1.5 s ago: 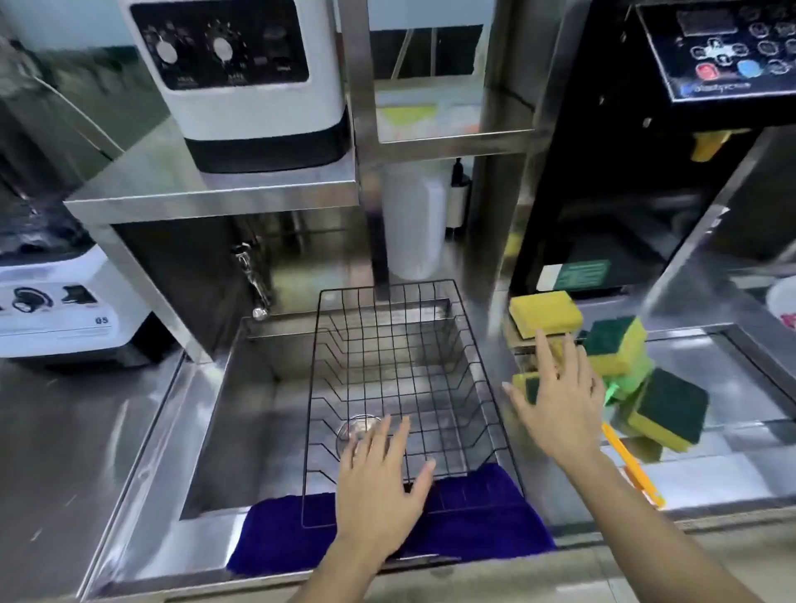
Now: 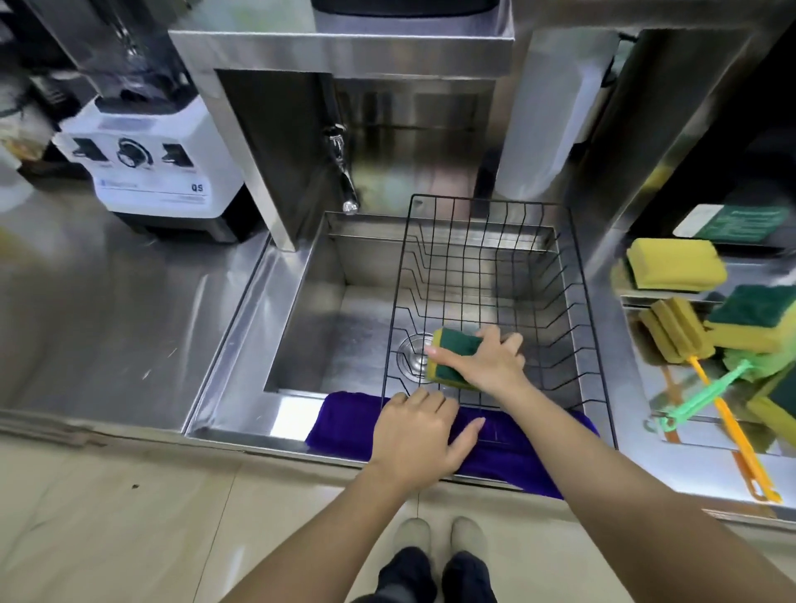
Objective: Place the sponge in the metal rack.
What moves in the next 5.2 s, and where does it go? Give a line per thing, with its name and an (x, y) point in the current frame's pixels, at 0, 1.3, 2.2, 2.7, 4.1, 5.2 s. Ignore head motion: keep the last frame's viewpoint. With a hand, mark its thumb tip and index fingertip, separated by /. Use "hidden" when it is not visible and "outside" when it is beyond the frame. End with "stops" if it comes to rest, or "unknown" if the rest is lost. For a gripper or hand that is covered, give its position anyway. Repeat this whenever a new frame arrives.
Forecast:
green and yellow sponge: (455, 357) (446, 377) (446, 377) (446, 377) (446, 377) (468, 387)
dark green and yellow sponge: (779, 404) (779, 404) outside (606, 256) (451, 325) (458, 326)
left hand: (476, 413)/(444, 419) (639, 440)/(585, 413) (639, 441)/(585, 421) (573, 448)/(510, 423) (553, 447)/(500, 407) (462, 397)/(474, 357)
right hand: (428, 346)/(473, 334) (737, 314)/(732, 306) outside (628, 255)/(653, 246) (455, 341)/(459, 304) (476, 333)/(463, 305)

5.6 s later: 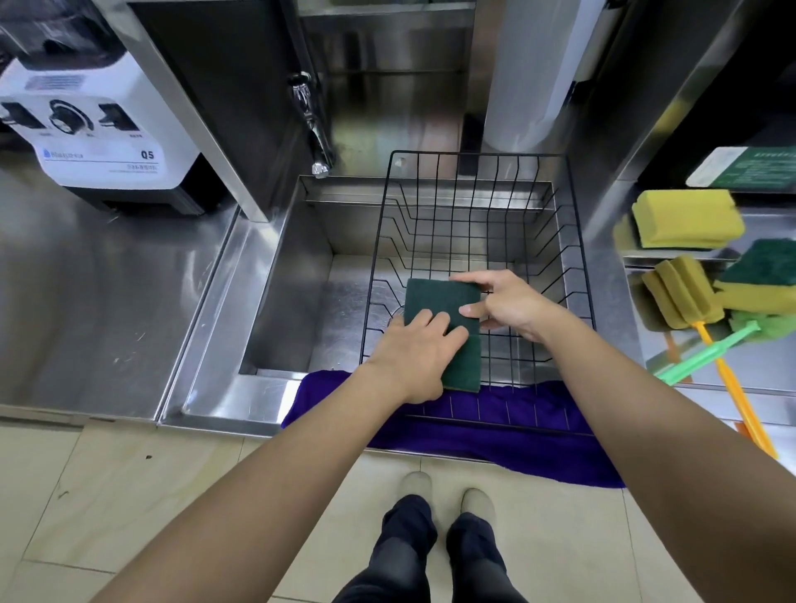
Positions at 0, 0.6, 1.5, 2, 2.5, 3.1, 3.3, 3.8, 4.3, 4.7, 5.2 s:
green and yellow sponge: (453, 366) (437, 358) stops
worn green and yellow sponge: (759, 277) (759, 277) (769, 271) (795, 247) (547, 209) (441, 258) stops
thick yellow sponge with green pad: (687, 219) (687, 219) (687, 219) (687, 219) (687, 219) (687, 219) (687, 219) (687, 219) (677, 218) (669, 215) (643, 181)
left hand: (440, 373)/(456, 333) (624, 419)/(568, 377) (603, 433)/(547, 405) (546, 421)/(503, 398) (512, 406)/(469, 391) (514, 404)/(471, 395) (516, 404)/(472, 396) (543, 428)/(501, 392) (621, 431)/(564, 407) (619, 429)/(563, 405) (614, 429)/(560, 402)
right hand: (463, 310)/(445, 278) (576, 261)/(562, 250) (791, 261)/(782, 303) (773, 246)/outside (575, 210)/(578, 190) (462, 240)/(467, 231) (460, 244)/(462, 240) (476, 241)/(483, 237) (667, 213)/(723, 187) (644, 217)/(697, 227) (659, 208)/(671, 168)

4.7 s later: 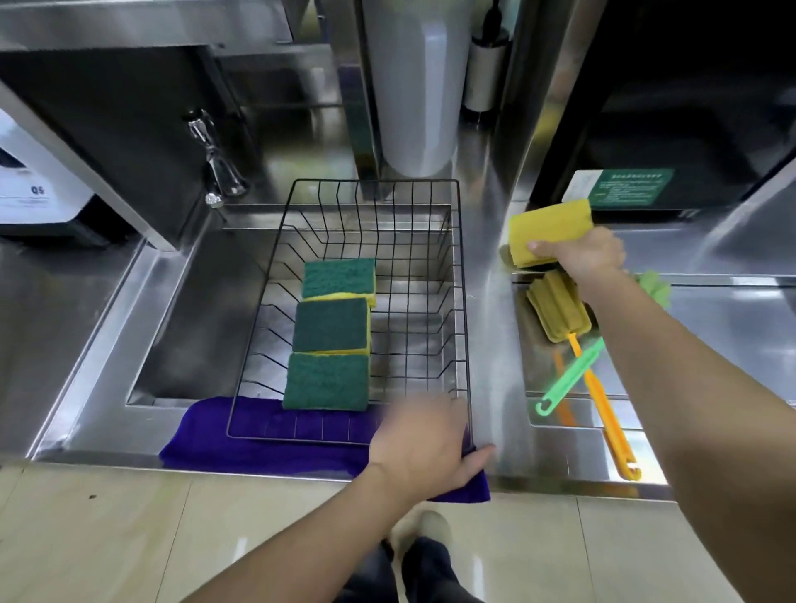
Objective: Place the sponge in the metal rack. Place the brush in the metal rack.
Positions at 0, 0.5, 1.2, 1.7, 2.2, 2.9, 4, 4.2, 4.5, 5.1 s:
thick yellow sponge with green pad: (550, 233) (503, 203) (399, 219) (346, 223) (346, 239) stops
yellow sponge brush with orange handle: (580, 356) (580, 356) (580, 356) (580, 356) (580, 356) hidden (566, 370) (555, 316) (498, 229) (386, 313)
left hand: (490, 442)/(444, 421) (487, 442)/(443, 417) (433, 430)/(391, 413) (434, 438)/(395, 417) (432, 436)/(396, 418) (431, 440)/(395, 423) (469, 443)/(434, 397) (458, 442)/(425, 401) (441, 443)/(414, 399) (435, 445)/(410, 404)
right hand: (520, 235)/(578, 243) (517, 228)/(523, 191) (406, 231)/(409, 217) (355, 223)/(370, 211) (353, 240)/(372, 242) (359, 270)/(364, 259) (535, 329)/(564, 302) (526, 266)/(570, 230) (493, 176)/(549, 156) (374, 309)/(395, 296)

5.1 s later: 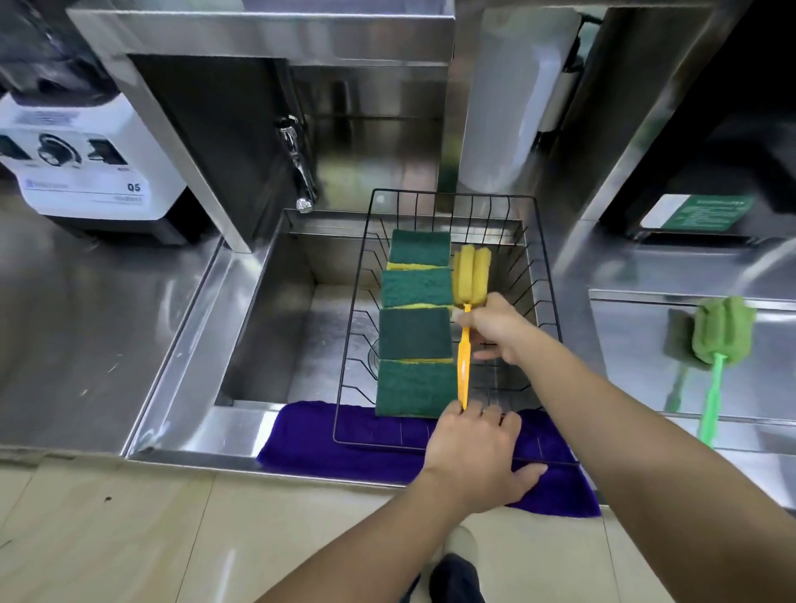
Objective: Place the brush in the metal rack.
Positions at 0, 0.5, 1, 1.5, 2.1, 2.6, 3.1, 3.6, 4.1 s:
yellow sponge brush with orange handle: (466, 323) (472, 328) (472, 328) (472, 328) (472, 328) (472, 328) (474, 330) (472, 334) (462, 339)
green sponge brush: (716, 373) (716, 373) (723, 380) (710, 323) (517, 298) (511, 311) (513, 312) (510, 310) (505, 321)
left hand: (537, 457)/(501, 415) (560, 466)/(527, 407) (583, 461)/(547, 413) (589, 467)/(541, 415) (580, 463)/(547, 416) (518, 398)/(517, 405) (486, 306)/(482, 253) (497, 314)/(494, 238) (480, 309)/(468, 254)
right hand: (454, 319)/(470, 307) (485, 293)/(488, 281) (678, 354)/(752, 349) (680, 325)/(672, 331) (503, 301)/(512, 303) (504, 337)/(507, 336) (519, 290)/(525, 284) (492, 298)/(503, 233) (491, 311)/(492, 251)

